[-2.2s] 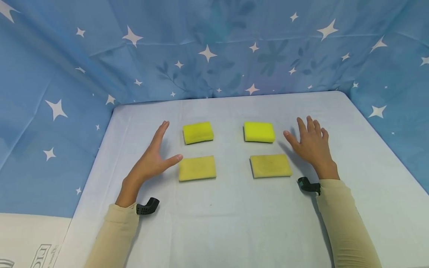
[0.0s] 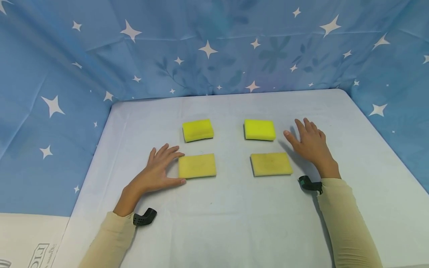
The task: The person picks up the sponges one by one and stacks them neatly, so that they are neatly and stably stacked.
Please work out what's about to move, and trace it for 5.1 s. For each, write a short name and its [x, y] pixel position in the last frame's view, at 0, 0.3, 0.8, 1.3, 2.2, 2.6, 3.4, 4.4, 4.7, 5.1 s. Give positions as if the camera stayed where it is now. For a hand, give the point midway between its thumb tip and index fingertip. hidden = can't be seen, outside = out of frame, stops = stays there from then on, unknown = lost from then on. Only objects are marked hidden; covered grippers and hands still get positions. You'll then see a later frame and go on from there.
dull yellow flat sponge: [271, 164] [271, 164] [271, 164] [271, 164] [271, 164] [271, 164] [271, 164] [270, 162] [270, 160] [265, 158]
right hand: [295, 126] [295, 126] [294, 124] [295, 132] [285, 157] [284, 161] [281, 164] [280, 162] [279, 160] [275, 158]

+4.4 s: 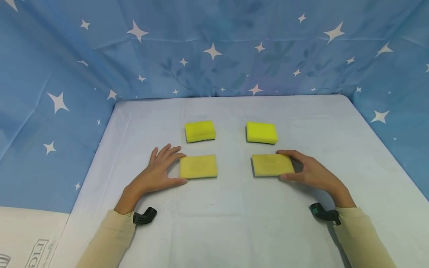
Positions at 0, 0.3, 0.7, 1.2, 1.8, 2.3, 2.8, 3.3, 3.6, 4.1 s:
dull yellow flat sponge: [272, 165] [272, 163] [267, 161] [258, 158] [252, 155] [242, 154] [234, 154] [223, 155] [213, 156] [205, 157]
right hand: [282, 165] [281, 163] [277, 161] [269, 158] [264, 155] [254, 154] [245, 155] [234, 155] [224, 156] [215, 157]

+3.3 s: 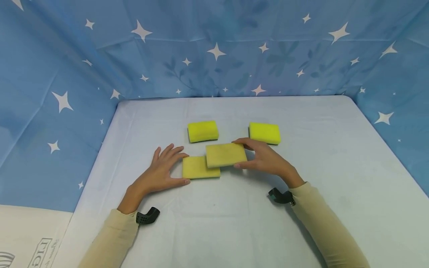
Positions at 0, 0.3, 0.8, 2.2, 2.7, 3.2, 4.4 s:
dull yellow flat sponge: [226, 155] [216, 156] [208, 157] [200, 164] stops
right hand: [237, 155] [227, 156] [218, 157] [212, 164] [211, 165] [217, 150] [243, 130]

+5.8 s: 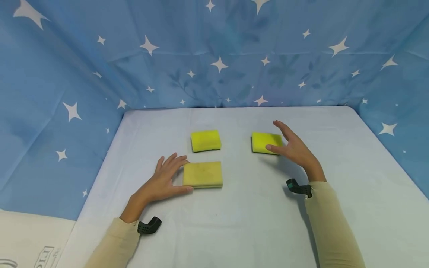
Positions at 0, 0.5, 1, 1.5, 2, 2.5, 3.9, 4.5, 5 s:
bright yellow thick sponge: [267, 143] [267, 143] [267, 143] [267, 143] [268, 144] [268, 144] [263, 143] [260, 143] [258, 143]

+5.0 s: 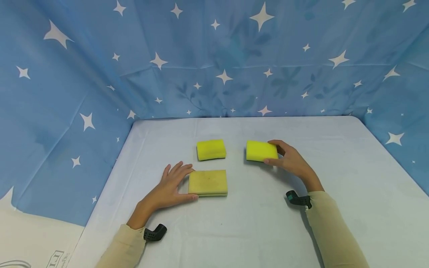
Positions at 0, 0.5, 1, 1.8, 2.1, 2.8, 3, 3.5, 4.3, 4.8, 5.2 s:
bright yellow thick sponge: [261, 151] [259, 150] [254, 150] [243, 153] [239, 155] [229, 159] [226, 160] [218, 166] [210, 174] [209, 177] [209, 178]
right hand: [270, 152] [267, 151] [262, 151] [252, 154] [247, 156] [237, 159] [234, 161] [226, 167] [218, 175] [217, 178] [217, 178]

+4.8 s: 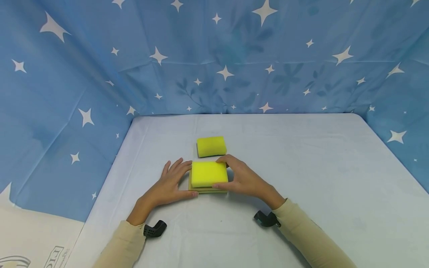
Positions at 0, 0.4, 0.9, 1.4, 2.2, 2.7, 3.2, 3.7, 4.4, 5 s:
right hand: [218, 175] [217, 176] [218, 175] [217, 172] [224, 158] [230, 152] [231, 145] [228, 139] [223, 139] [219, 142]

